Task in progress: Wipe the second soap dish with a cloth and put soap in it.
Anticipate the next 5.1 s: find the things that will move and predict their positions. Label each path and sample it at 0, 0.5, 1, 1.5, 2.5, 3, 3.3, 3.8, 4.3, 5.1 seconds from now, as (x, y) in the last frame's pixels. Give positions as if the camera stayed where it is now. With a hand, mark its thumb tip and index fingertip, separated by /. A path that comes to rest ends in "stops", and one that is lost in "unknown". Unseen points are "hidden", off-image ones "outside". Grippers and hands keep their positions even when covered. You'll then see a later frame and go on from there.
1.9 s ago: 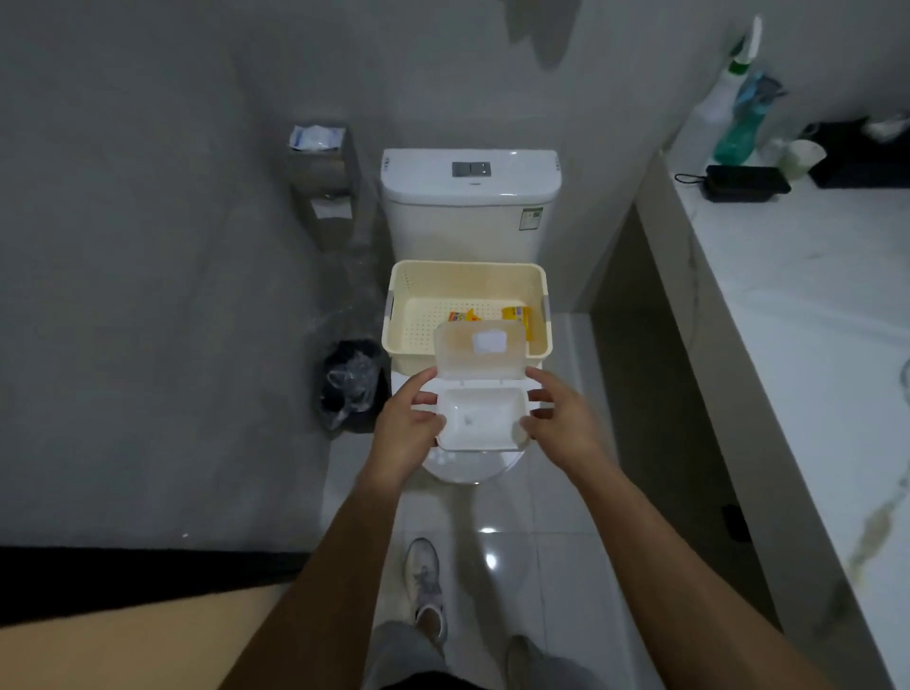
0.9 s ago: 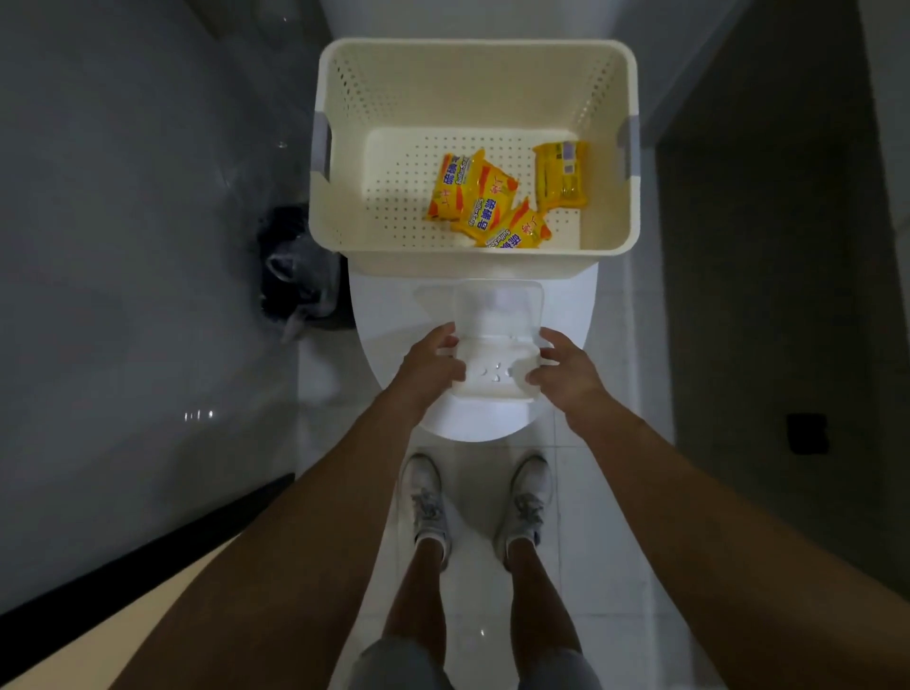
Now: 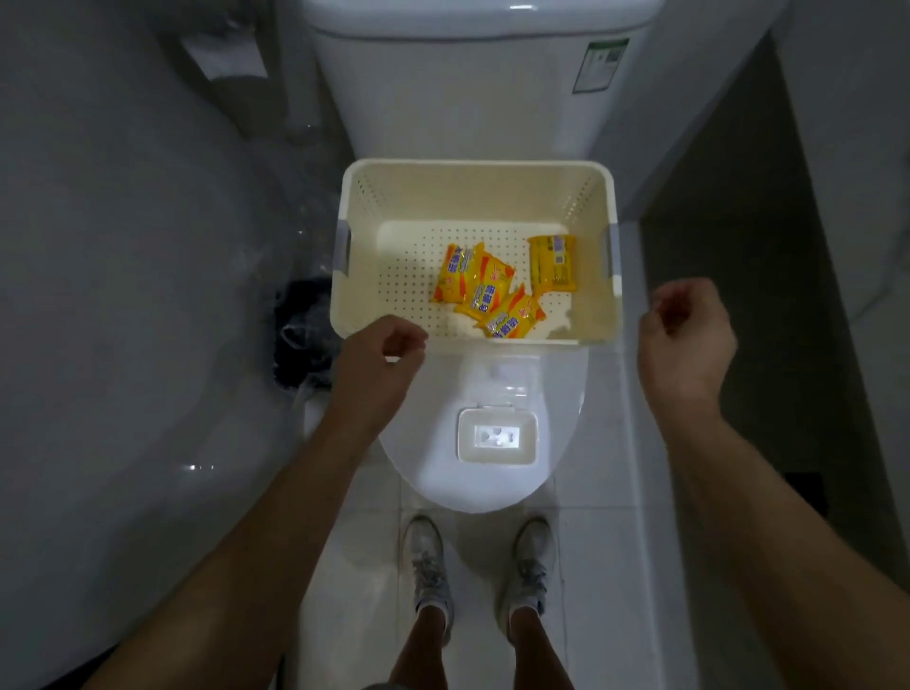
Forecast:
white soap dish with clear lid: (498, 428) (498, 428) (498, 428) (498, 428) (498, 428) (498, 428) (498, 428) (502, 437) (520, 435) outside
yellow wrapped soap bar: (456, 273) (460, 261) (456, 252) (506, 259) (500, 435) (499, 436) (499, 436) (501, 437) (518, 435) outside
left hand: (416, 355)/(423, 343) (458, 289)/(453, 291) (447, 265)/(446, 253) (472, 247)/(469, 246) (474, 425)/(468, 418) (470, 429)/(463, 422) (475, 430)/(464, 406) (472, 430)/(461, 422) (496, 438)/(476, 429) outside
right hand: (652, 318)/(657, 294) (501, 260)/(488, 238) (472, 239)/(475, 233) (531, 243)/(523, 237) (533, 440)/(527, 429) (533, 439)/(533, 426) (539, 420)/(553, 385) (534, 436)/(544, 424) (540, 441)/(560, 433) outside

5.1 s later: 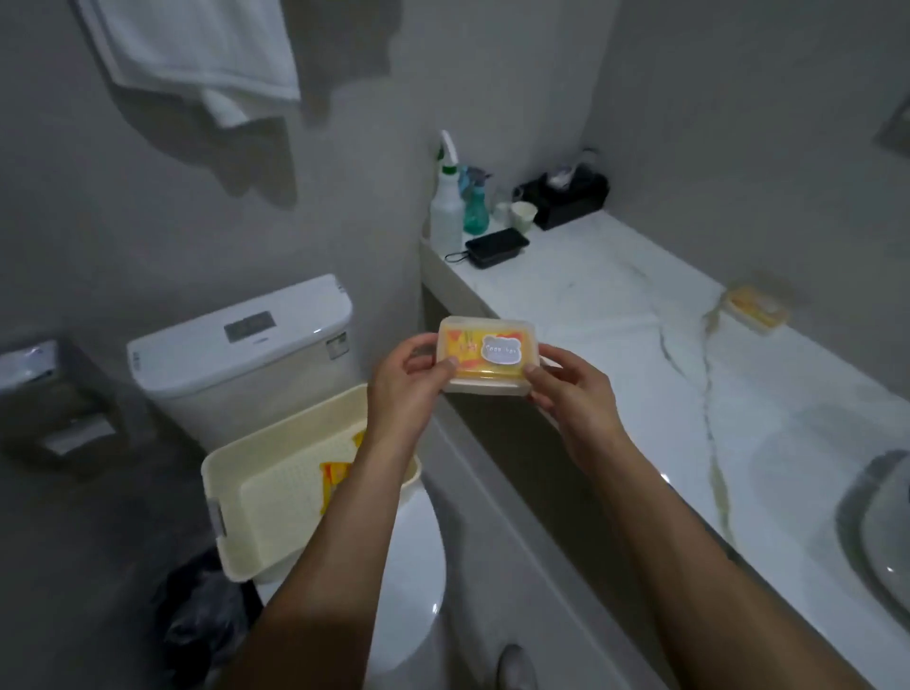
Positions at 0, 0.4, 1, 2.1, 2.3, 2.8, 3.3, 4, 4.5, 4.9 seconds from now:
white soap dish with clear lid: (488, 356) (649, 321) (855, 312) (810, 358) (807, 360) (808, 355) (810, 347) (819, 350) stops
yellow wrapped soap bar: (486, 351) (648, 316) (852, 310) (809, 357) (806, 360) (807, 354) (809, 346) (818, 349) (821, 352) (825, 351)
left hand: (455, 361)/(445, 339) (610, 318)/(605, 300) (832, 299)/(816, 294) (794, 346)/(788, 343) (790, 346)/(780, 344) (788, 342)/(787, 312) (788, 333)/(794, 323) (765, 324)/(780, 305) (774, 326)/(786, 309) (824, 313)/(826, 295)
right hand: (525, 368)/(529, 350) (697, 333)/(705, 325) (897, 335)/(908, 336) (833, 367)/(844, 373) (829, 370)/(834, 371) (815, 365)/(827, 350) (828, 352)/(832, 344) (830, 357)/(839, 347) (832, 361)/(846, 350) (860, 336)/(879, 333)

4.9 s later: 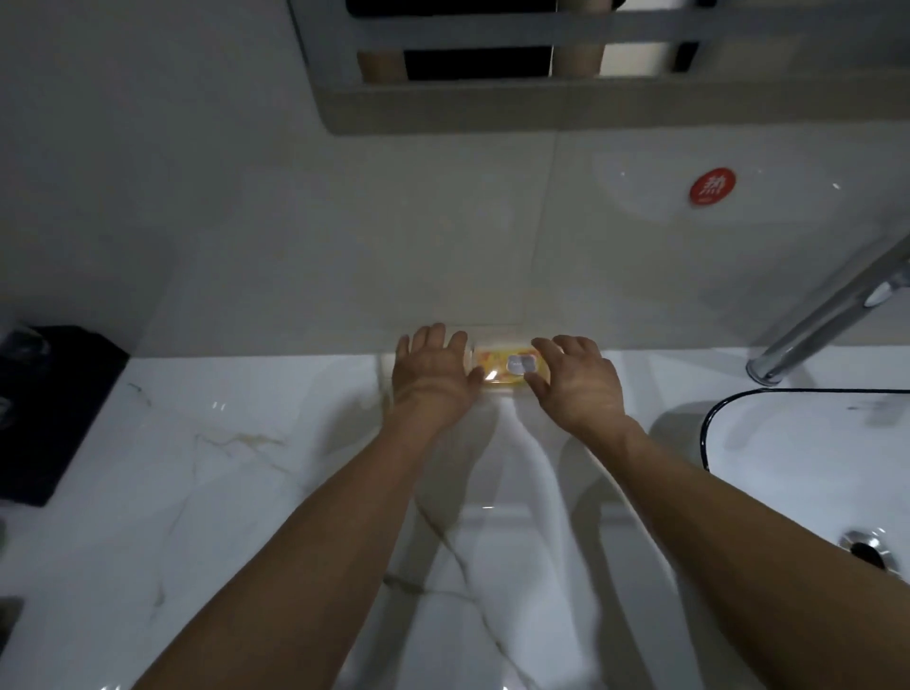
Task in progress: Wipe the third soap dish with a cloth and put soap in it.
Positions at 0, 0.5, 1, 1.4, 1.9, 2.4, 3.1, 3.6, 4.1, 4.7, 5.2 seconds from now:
left hand: (478, 364)/(461, 330) (616, 365)/(593, 296) outside unknown
right hand: (530, 370)/(539, 341) (722, 407)/(755, 356) outside unknown

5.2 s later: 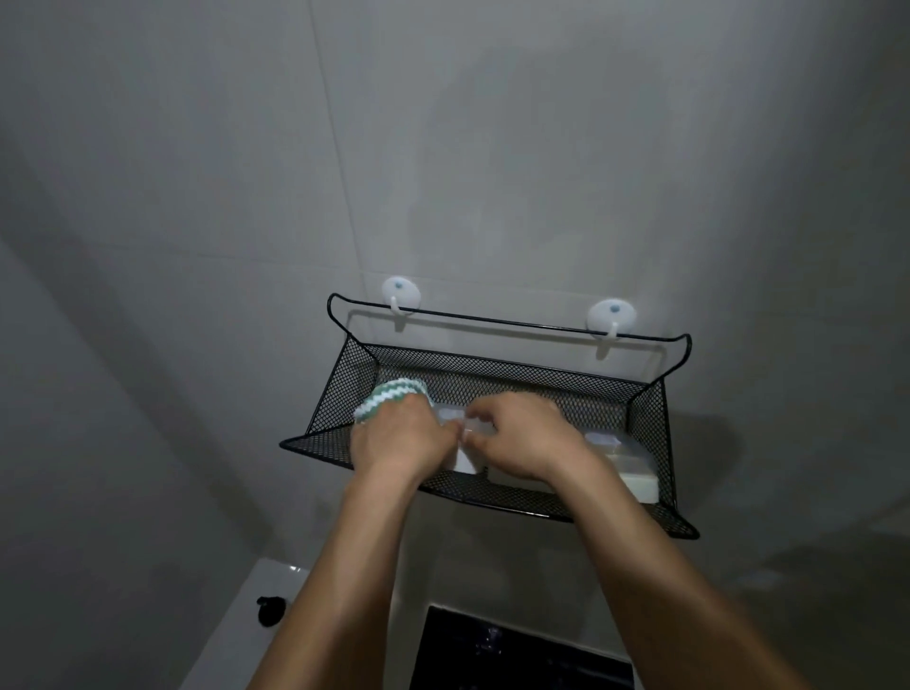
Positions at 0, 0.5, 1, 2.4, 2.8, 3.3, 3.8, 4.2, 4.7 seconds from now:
cream soap dish with clear lid and heart-shaped holes: (452, 438) (453, 433) (447, 411) (519, 394) (520, 390) (533, 372) (518, 391) (510, 386) (504, 375)
green and white striped cloth: (390, 398) (390, 398) hidden (395, 376) (496, 380) (474, 382) (554, 335) (444, 386) (536, 318)
left hand: (457, 413)/(428, 421) (442, 401)/(424, 392) (414, 382)/(413, 383) (399, 357)/(399, 350) (509, 348)/(507, 333) (476, 361)/(476, 347) (543, 345)/(543, 337) (495, 325)/(474, 345) (514, 309)/(506, 343)
right hand: (459, 430)/(465, 411) (469, 453)/(470, 412) (493, 417)/(490, 394) (562, 388)/(553, 387) (525, 377)/(522, 375) (565, 364)/(558, 365) (512, 367)/(519, 358) (537, 380)/(540, 370) (539, 363)/(538, 357)

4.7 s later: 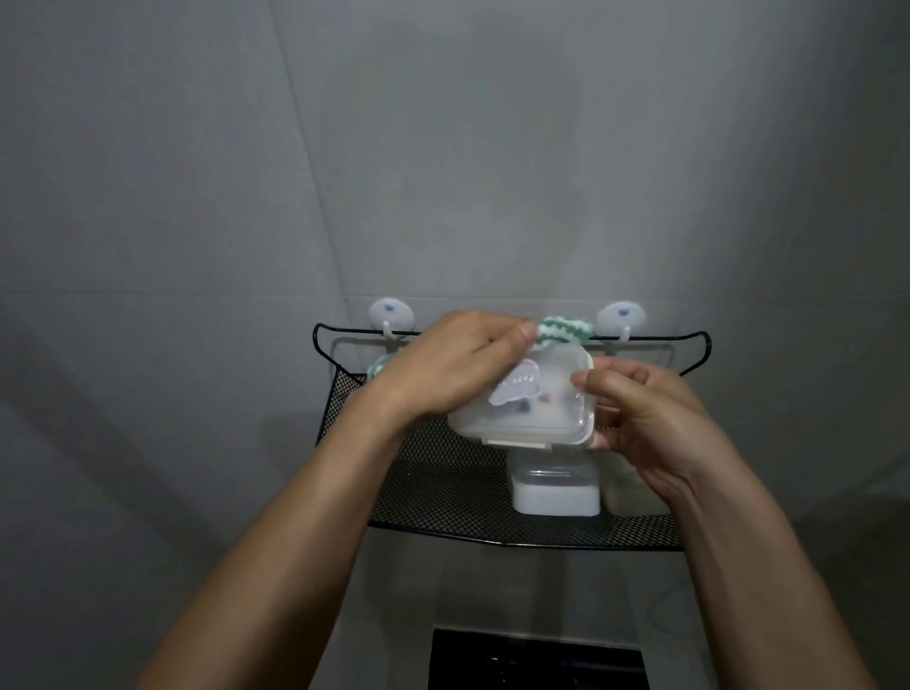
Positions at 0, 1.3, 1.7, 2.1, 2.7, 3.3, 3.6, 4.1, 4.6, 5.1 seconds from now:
cream soap dish with clear lid and heart-shaped holes: (526, 397) (524, 358) (534, 335) (526, 340) (554, 422) (552, 393) (560, 381) (534, 387) (518, 384) (536, 382)
green and white striped cloth: (557, 333) (460, 409) (511, 424) (476, 426) (471, 425) (485, 374) (485, 390) (470, 420) (460, 423) (451, 412)
left hand: (535, 326)/(526, 363) (452, 366)/(431, 321) (498, 374)/(498, 378) (503, 364)/(482, 333) (482, 370)/(485, 399) (482, 370)/(494, 354) (479, 373)/(504, 361) (487, 385)/(476, 370) (447, 352)/(462, 367) (434, 355)/(432, 337)
right hand: (563, 380)/(561, 373) (557, 379)/(559, 335) (558, 360)/(558, 330) (559, 363)/(566, 355) (589, 374)/(584, 392) (597, 355)/(593, 359) (611, 347)/(605, 352) (581, 350)/(577, 355) (525, 435)/(541, 355) (547, 400)/(538, 362)

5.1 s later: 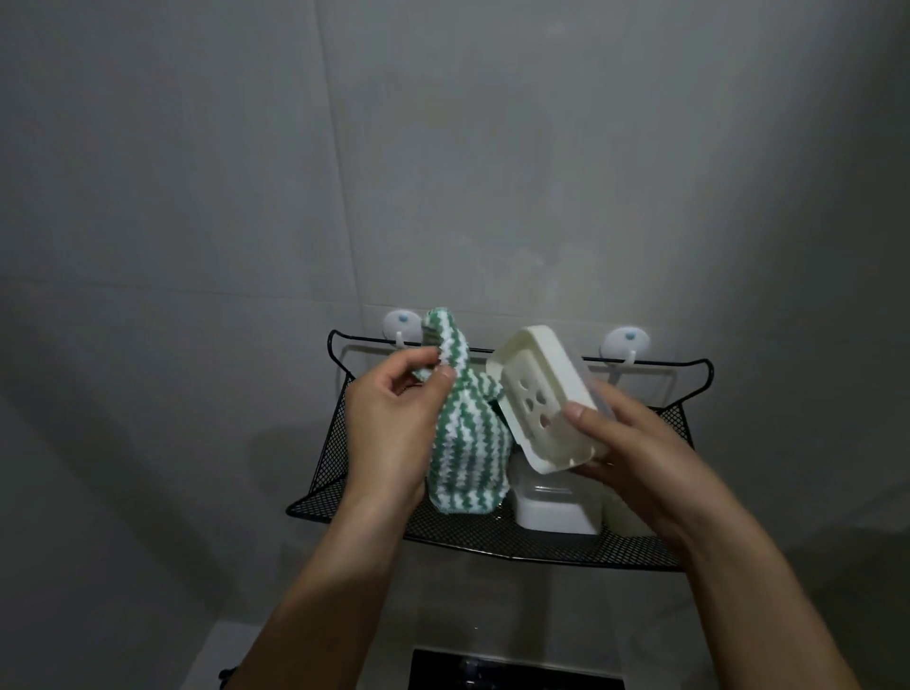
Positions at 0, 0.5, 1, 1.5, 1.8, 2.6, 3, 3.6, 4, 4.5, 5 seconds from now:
cream soap dish with clear lid and heart-shaped holes: (547, 398) (539, 387) (553, 384) (547, 354) (537, 332) (555, 331) (556, 344) (557, 332) (562, 347) (559, 350) (547, 350)
green and white striped cloth: (465, 424) (505, 326) (541, 341) (541, 309) (550, 319) (527, 369) (524, 379) (538, 361) (484, 401) (500, 387) (480, 337)
left hand: (450, 367)/(450, 349) (514, 344)/(520, 317) (542, 379)/(567, 352) (535, 337)/(557, 306) (553, 355)/(570, 332) (513, 401)/(537, 386) (528, 416)/(545, 394) (536, 400)/(559, 390) (492, 363)/(504, 338) (508, 372)/(519, 359) (501, 312)/(513, 278)
right hand: (560, 416)/(549, 380) (559, 401)/(536, 358) (574, 380)/(542, 356) (567, 336)/(521, 339) (571, 327)/(520, 330) (595, 328)/(553, 328) (577, 358)/(569, 335) (581, 344)/(573, 318) (585, 352)/(570, 328) (582, 351)/(572, 332) (565, 353)/(554, 329)

